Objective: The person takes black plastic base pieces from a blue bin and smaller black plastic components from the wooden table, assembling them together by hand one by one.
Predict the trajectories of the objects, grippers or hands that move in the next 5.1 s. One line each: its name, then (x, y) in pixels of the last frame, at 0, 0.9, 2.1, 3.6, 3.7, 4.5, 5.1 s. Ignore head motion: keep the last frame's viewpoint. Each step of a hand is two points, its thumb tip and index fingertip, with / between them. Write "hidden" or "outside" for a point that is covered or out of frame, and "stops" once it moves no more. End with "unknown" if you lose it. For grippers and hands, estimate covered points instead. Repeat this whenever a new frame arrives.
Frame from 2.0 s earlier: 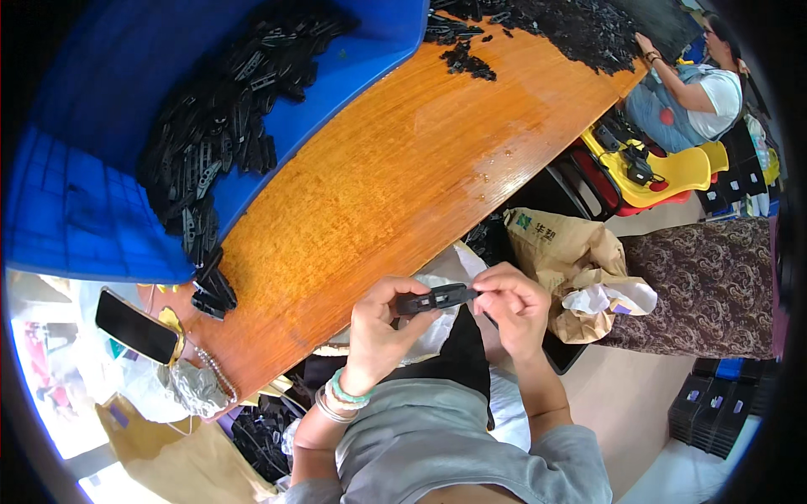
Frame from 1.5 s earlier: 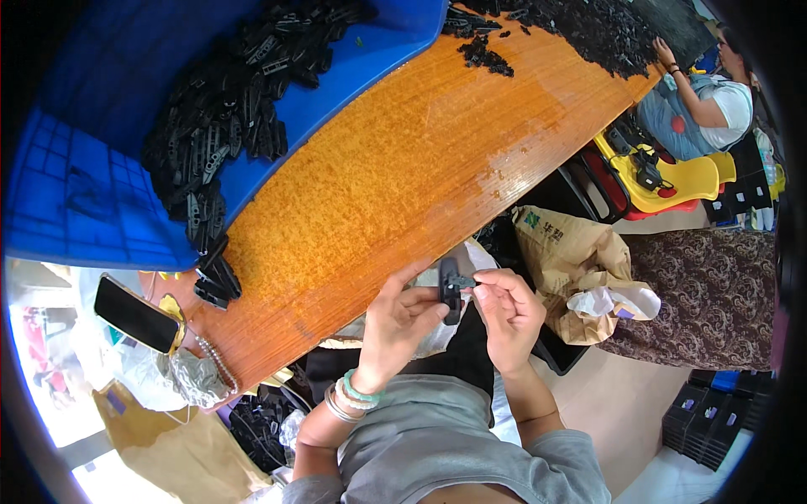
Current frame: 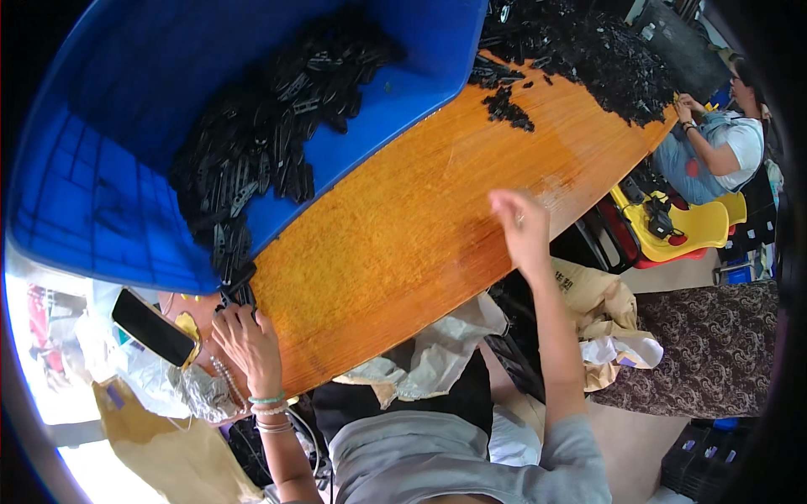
black plastic base piece: hidden (304, 304) (389, 349) hidden hidden hidden hidden
small black plastic component: hidden (535, 156) (413, 339) hidden hidden hidden hidden
black plastic base piece: hidden (234, 318) (234, 318) (234, 318) (234, 318) (301, 311) (434, 348)
left hand: (257, 313)/(247, 308) (309, 316)/(291, 305) (412, 351)/(404, 328) (186, 347)/(178, 342) (182, 356)/(176, 347) (312, 332)/(294, 310) (439, 367)/(425, 341)
right hand: (499, 206)/(494, 195) (541, 167)/(547, 163) (435, 347)/(419, 341) (435, 237)/(414, 217) (493, 156)/(486, 148) (528, 356)/(528, 358) (497, 348)/(497, 339)

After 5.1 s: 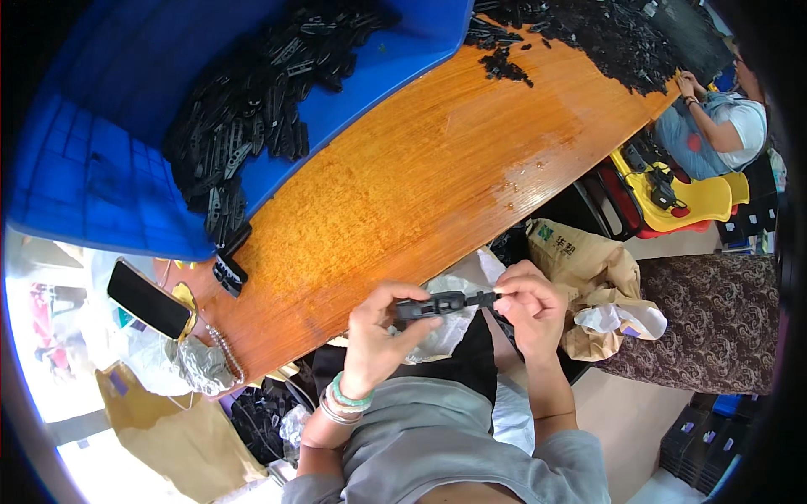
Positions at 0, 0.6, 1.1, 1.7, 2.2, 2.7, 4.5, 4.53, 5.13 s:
black plastic base piece: (430, 305) (425, 312) (417, 303) (431, 322) hidden hidden hidden hidden hidden
small black plastic component: (483, 299) (442, 308) (427, 298) (437, 318) hidden hidden hidden hidden hidden
black plastic base piece: (227, 280) (227, 280) (227, 280) (227, 280) (223, 278) (211, 291) (438, 302) (438, 301) (425, 308)
small black plastic component: hidden hidden hidden hidden hidden (547, 96) (453, 303) (453, 302) (439, 310)
left hand: (436, 322)/(420, 294) (439, 325)/(425, 287) (427, 317)/(418, 287) (350, 301)/(346, 295) (222, 283)/(208, 278) (212, 303)/(205, 303) (441, 320)/(429, 289) (440, 319)/(428, 289) (415, 319)/(404, 293)
right hand: (495, 299)/(495, 289) (452, 303)/(449, 294) (441, 300)/(444, 289) (436, 326)/(440, 306) (536, 108)/(534, 104) (550, 100)/(550, 97) (463, 300)/(463, 289) (463, 299)/(463, 289) (446, 322)/(445, 299)

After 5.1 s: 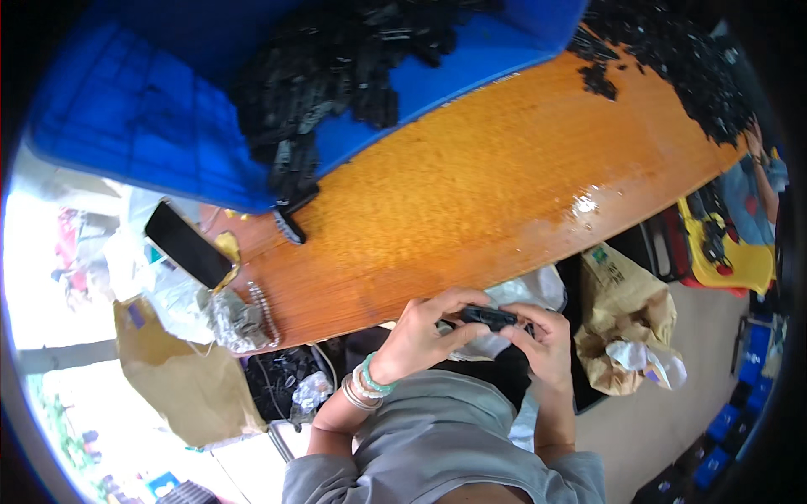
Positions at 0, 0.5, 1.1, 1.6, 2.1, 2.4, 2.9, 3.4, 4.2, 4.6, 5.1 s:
black plastic base piece: (289, 226) (279, 236) (303, 231) (363, 243) hidden (254, 314) (490, 299) (500, 317) (491, 310) (485, 304) (483, 304)
small black plastic component: hidden hidden (619, 112) hidden hidden hidden (541, 298) (511, 311) (503, 310) (496, 304) (493, 306)
left hand: (473, 324)/(468, 294) (277, 251)/(267, 246) (287, 252)/(279, 238) (361, 254)/(352, 235) unknown
right hand: (498, 331)/(502, 308) (595, 154)/(590, 150) (619, 110)/(619, 104) (593, 268)/(588, 271) (553, 272)/(554, 271) (580, 318)/(582, 312) (552, 307)/(560, 297) (520, 318)/(527, 305) (516, 315)/(520, 306) (511, 311)/(516, 304) (503, 316)/(511, 296)

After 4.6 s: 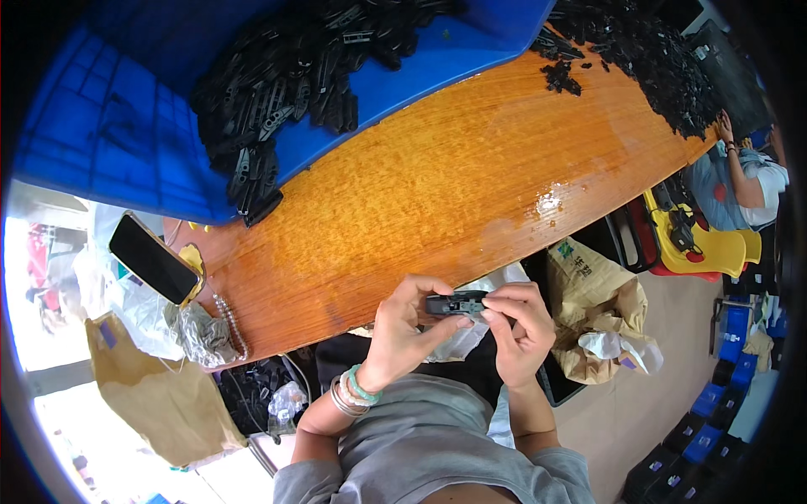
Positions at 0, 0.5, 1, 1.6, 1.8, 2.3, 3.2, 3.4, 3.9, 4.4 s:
black plastic base piece: hidden hidden hidden (244, 180) (237, 170) (285, 185) (468, 240) (465, 235) (470, 323) hidden
small black plastic component: hidden hidden hidden hidden hidden (586, 89) (485, 238) (479, 236) (479, 320) hidden
left hand: (455, 317)/(442, 288) (453, 318)/(445, 295) (289, 216)/(276, 210) (251, 179)/(238, 172) (241, 167)/(234, 155) (285, 197)/(277, 180) (476, 254)/(470, 225) (468, 249)/(462, 225) (321, 230)/(312, 219) (271, 231)/(267, 226)
right hand: (483, 310)/(486, 302) (474, 315)/(481, 294) (464, 327)/(463, 311) (538, 227)/(530, 228) (585, 123)/(579, 117) (590, 100)/(591, 96) (502, 245)/(499, 231) (494, 249)/(496, 225) (474, 328)/(471, 313) (574, 113)/(569, 107)

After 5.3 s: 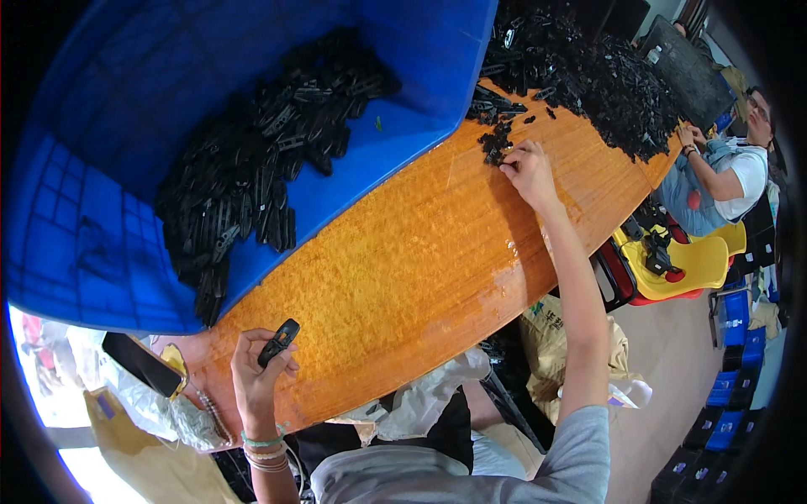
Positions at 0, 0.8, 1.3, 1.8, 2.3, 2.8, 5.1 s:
black plastic base piece: (279, 343) (299, 367) (403, 391) (419, 412) (411, 412) (405, 409) hidden
small black plastic component: (507, 161) (558, 361) (472, 402) (435, 410) (425, 410) (418, 407) hidden
left hand: (286, 352)/(272, 335) (306, 374)/(297, 353) (398, 399)/(392, 379) (417, 418)/(414, 397) (420, 420)/(410, 390) (407, 418)/(403, 401) (392, 406)/(383, 384)
right hand: (511, 163)/(507, 155) (566, 350)/(550, 344) (484, 406)/(480, 394) (445, 420)/(448, 411) (437, 412)/(439, 404) (423, 415)/(428, 394) (456, 399)/(457, 395)

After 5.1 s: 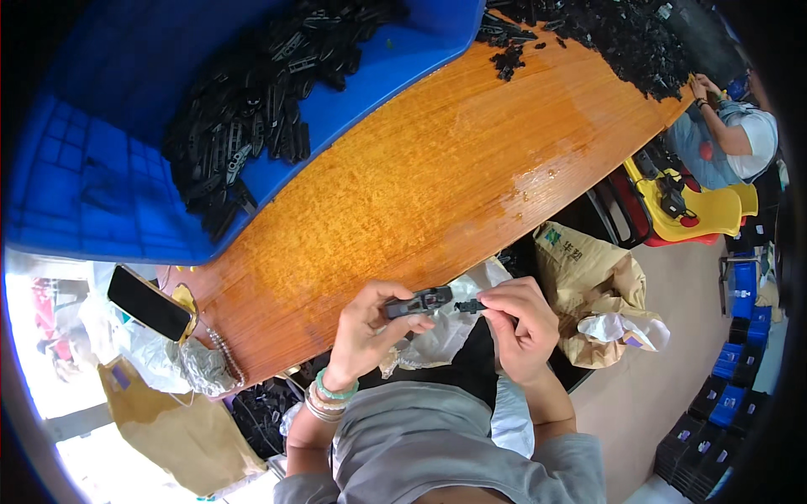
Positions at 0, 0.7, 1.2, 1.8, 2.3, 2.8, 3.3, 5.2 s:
black plastic base piece: (417, 302) (447, 314) (439, 321) (426, 319) hidden hidden hidden hidden
small black plastic component: (469, 306) (452, 318) (448, 321) (435, 319) hidden hidden hidden hidden
black plastic base piece: hidden hidden hidden hidden hidden (256, 236) (366, 235) hidden
small black plastic component: hidden hidden hidden hidden hidden (501, 82) (488, 107) hidden
left hand: (416, 318)/(406, 293) (437, 330)/(420, 286) (443, 337)/(420, 311) (420, 329)/(405, 317) (215, 237)/(208, 230) (246, 240)/(241, 232) (362, 249)/(349, 226) (212, 219)/(201, 204)
right hand: (486, 305)/(488, 296) (463, 325)/(471, 313) (465, 325)/(468, 314) (441, 332)/(446, 312) (500, 192)/(496, 191) (514, 79)/(508, 75) (502, 117)/(504, 111) (432, 336)/(431, 321)

